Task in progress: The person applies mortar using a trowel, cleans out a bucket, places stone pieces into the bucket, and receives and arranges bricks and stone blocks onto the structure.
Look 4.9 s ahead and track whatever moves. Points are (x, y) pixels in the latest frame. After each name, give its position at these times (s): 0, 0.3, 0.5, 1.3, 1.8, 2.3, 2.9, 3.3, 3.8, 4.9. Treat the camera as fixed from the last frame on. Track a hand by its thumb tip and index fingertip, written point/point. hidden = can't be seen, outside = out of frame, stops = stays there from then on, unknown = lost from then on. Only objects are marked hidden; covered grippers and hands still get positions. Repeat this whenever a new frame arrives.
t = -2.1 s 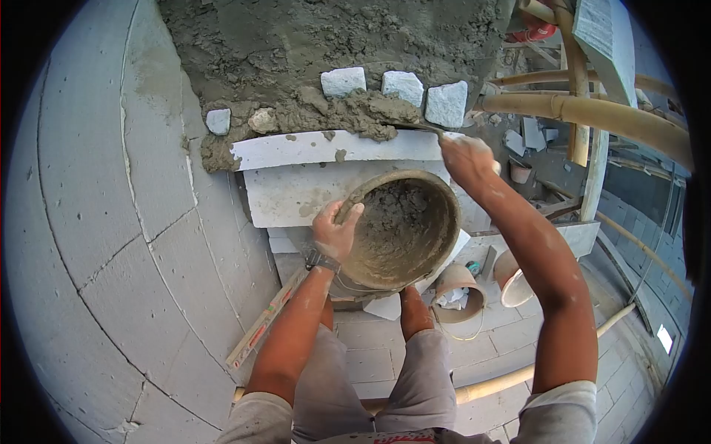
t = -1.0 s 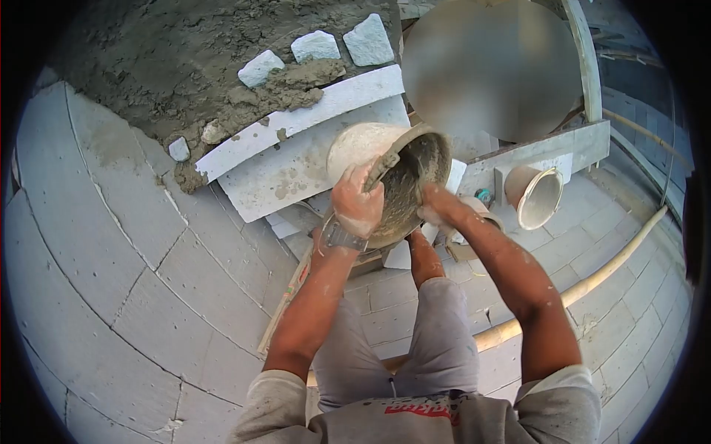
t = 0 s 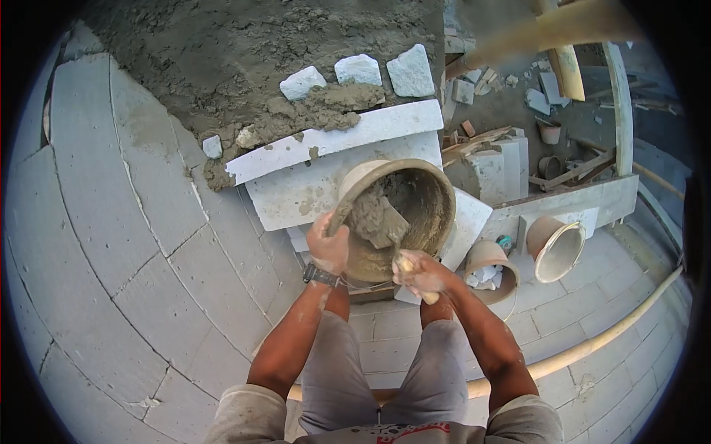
mortar bucket: (392, 220) (347, 210) (338, 213) (329, 216) stops
wooden-handled trowel: (392, 238) (447, 193) (423, 118) (399, 106) (384, 109) (378, 110) (388, 107) (377, 108) (370, 98) (375, 113)
left hand: (341, 227)/(337, 210) (298, 227)/(294, 213) (287, 226)/(284, 215) (281, 223)/(281, 216) stops
right hand: (395, 281)/(398, 273) (450, 252)/(449, 238) (458, 171)/(455, 152) (429, 124)/(431, 127) (398, 125)/(404, 125) (391, 125)/(396, 127) (421, 130)/(420, 126) (396, 125)/(400, 127) (394, 109)/(401, 113) (393, 130)/(398, 134)

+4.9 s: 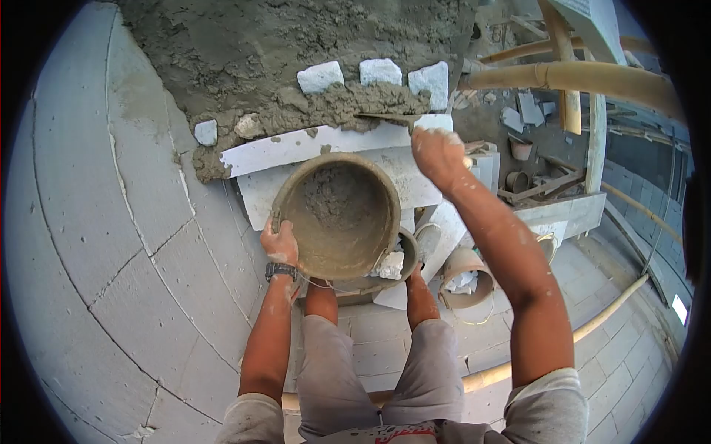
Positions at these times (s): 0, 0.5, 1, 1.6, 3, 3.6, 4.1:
mortar bucket: (337, 216) (337, 216) (336, 217) (336, 218) (336, 217) (363, 214) (385, 213)
wooden-handled trowel: (403, 120) (404, 111) (368, 132) (390, 117) (400, 116) (419, 212) (393, 199)
left hand: (286, 224)/(283, 214) (288, 224)/(283, 213) (284, 223)/(280, 212) (283, 223)/(278, 213) (283, 219)/(278, 209) (322, 226)/(310, 201) (352, 231)/(352, 194)
right hand: (420, 139)/(422, 144) (432, 122)/(432, 126) (404, 156)/(396, 149) (422, 136)/(418, 136) (436, 140)/(431, 136) (458, 254)/(456, 236) (406, 231)/(406, 224)

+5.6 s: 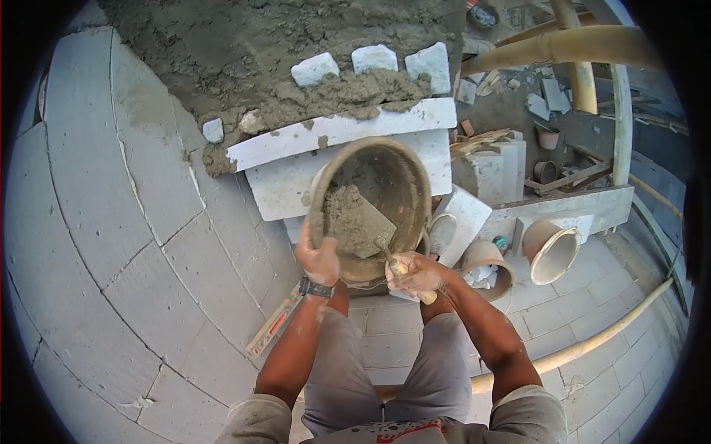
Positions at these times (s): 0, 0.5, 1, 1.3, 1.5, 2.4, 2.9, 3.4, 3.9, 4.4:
mortar bucket: (370, 211) (361, 210) (354, 211) (355, 209) (356, 209) (360, 208) (370, 200) (368, 205) (382, 204) (384, 205)
wooden-handled trowel: (380, 239) (442, 104) (420, 97) (421, 96) (417, 96) (409, 104) (479, 203) (376, 185) (387, 201) (386, 213)
left hand: (327, 238)/(316, 212) (320, 236)/(311, 221) (314, 235)/(306, 222) (311, 230)/(303, 215) (315, 229)/(306, 215) (316, 229)/(303, 216) (337, 211)/(326, 174) (334, 222)/(338, 188) (357, 219)/(365, 181) (352, 219)/(358, 182)
right hand: (389, 287)/(394, 280) (422, 166)/(434, 157) (410, 140)/(420, 139) (415, 144)/(426, 138) (433, 147)/(439, 142) (439, 130)/(437, 129) (481, 243)/(485, 211) (389, 236)/(385, 216) (397, 216)/(400, 210) (393, 243)/(393, 238)

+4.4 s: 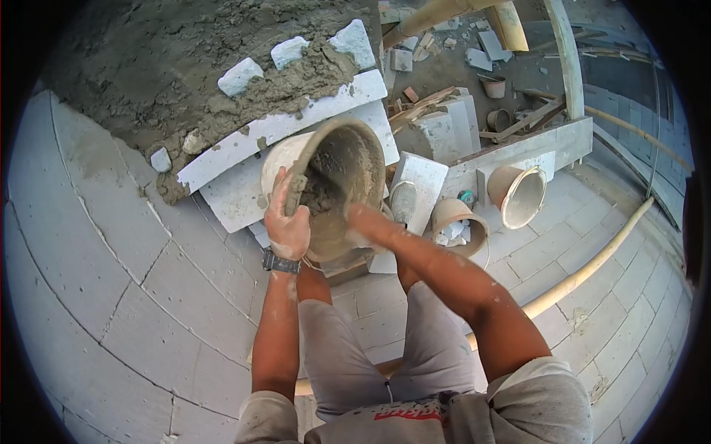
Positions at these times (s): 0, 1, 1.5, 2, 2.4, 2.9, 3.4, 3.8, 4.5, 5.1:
mortar bucket: (327, 188) (306, 203) (292, 206) (227, 239) (215, 236) (215, 232) (225, 234) (221, 232) (237, 229) (235, 227)
wooden-handled trowel: (337, 195) (304, 228) (293, 222) (208, 140) (206, 143) (194, 145) (212, 205) (262, 223) (231, 214) (238, 213)
left hand: (300, 208)/(297, 172) (275, 236)/(264, 205) (269, 245)/(255, 223) (218, 275)/(206, 258) (213, 264)/(200, 243) (204, 260)/(195, 243) (206, 244)/(202, 219) (213, 238)/(213, 206) (211, 242)/(202, 212) (213, 241)/(206, 215)
right hand: (350, 221)/(349, 217) (319, 262)/(321, 258) (314, 269)/(317, 261) (241, 172)/(240, 158) (229, 145)/(233, 141) (231, 180)/(225, 162) (230, 216)/(231, 210) (273, 235)/(275, 229) (259, 238)/(256, 231) (254, 233)/(256, 228)

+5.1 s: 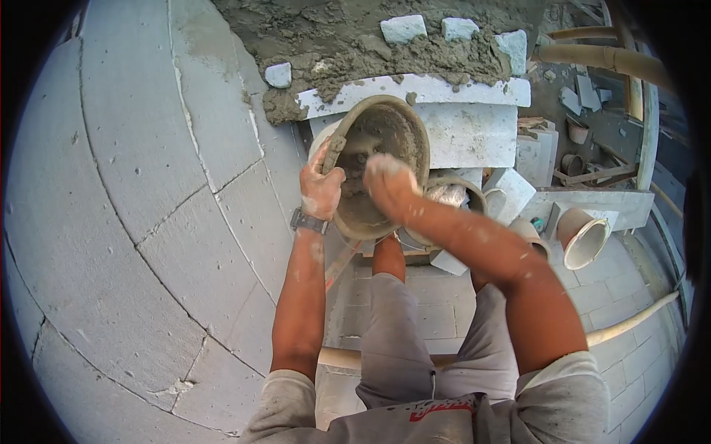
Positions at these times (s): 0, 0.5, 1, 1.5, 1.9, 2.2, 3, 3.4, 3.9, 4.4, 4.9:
mortar bucket: (372, 166) (375, 177) (368, 185) (362, 187) (355, 178) (351, 179) (342, 180) (350, 187) (355, 185) (348, 183) (375, 172)
wooden-handled trowel: (364, 155) (394, 145) (391, 191) (358, 205) (375, 180) (371, 84) (349, 65) (339, 100) (464, 107) (459, 104) (487, 148)
left hand: (342, 172)/(338, 143) (358, 196)/(348, 159) (350, 213)/(345, 180) (327, 217)/(318, 194) (323, 211)/(310, 194) (327, 215)/(312, 199) (311, 210)/(304, 194) (318, 221)/(309, 210) (326, 220)/(315, 212) (318, 210)/(307, 200) (340, 201)/(330, 178)
right hand: (375, 182)/(376, 178) (404, 170)/(405, 165) (409, 222)/(406, 217) (365, 242)/(369, 236) (388, 226)/(393, 213) (395, 141)/(388, 111) (357, 66)/(387, 77) (360, 115)/(369, 104) (478, 137)/(488, 131) (440, 122)/(447, 124) (478, 205)/(489, 180)

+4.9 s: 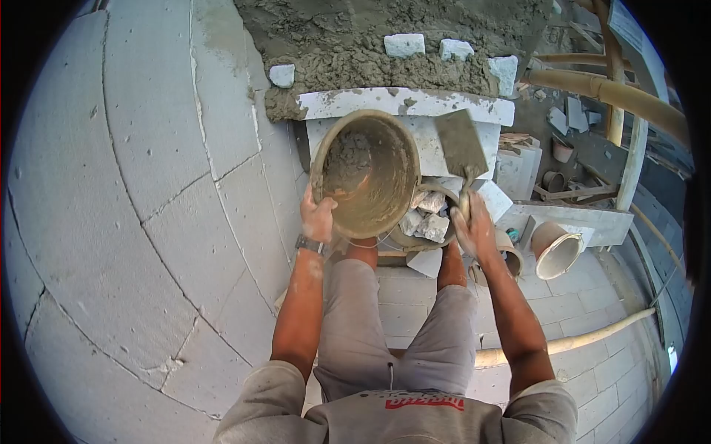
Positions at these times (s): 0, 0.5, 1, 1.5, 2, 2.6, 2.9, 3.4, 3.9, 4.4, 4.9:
mortar bucket: (364, 174) (461, 190) (470, 189) (446, 183) (471, 190) (473, 193) (468, 191) (463, 188) (461, 194) (492, 208) (512, 214)
wooden-handled trowel: (467, 161) (469, 165) (475, 178) (439, 182) (446, 185) (461, 172) (456, 179) (450, 182) (466, 167) (498, 211) (484, 265)
left hand: (331, 198)/(323, 176) (432, 202)/(450, 165) (442, 187)/(467, 161) (409, 184)/(411, 158) (445, 190)/(465, 160) (448, 198)/(456, 164) (440, 187)/(445, 162) (430, 187)/(433, 165) (432, 201)/(435, 172) (463, 235)/(484, 210) (471, 276)/(494, 258)
right hand: (455, 210)/(466, 190) (469, 189)/(473, 181) (470, 195)/(469, 192) (447, 220)/(445, 209) (448, 217)/(447, 213) (457, 202)/(457, 193) (455, 212)/(454, 207) (460, 222)/(457, 209) (473, 201)/(470, 196) (493, 228)/(498, 224) (468, 279)/(471, 273)

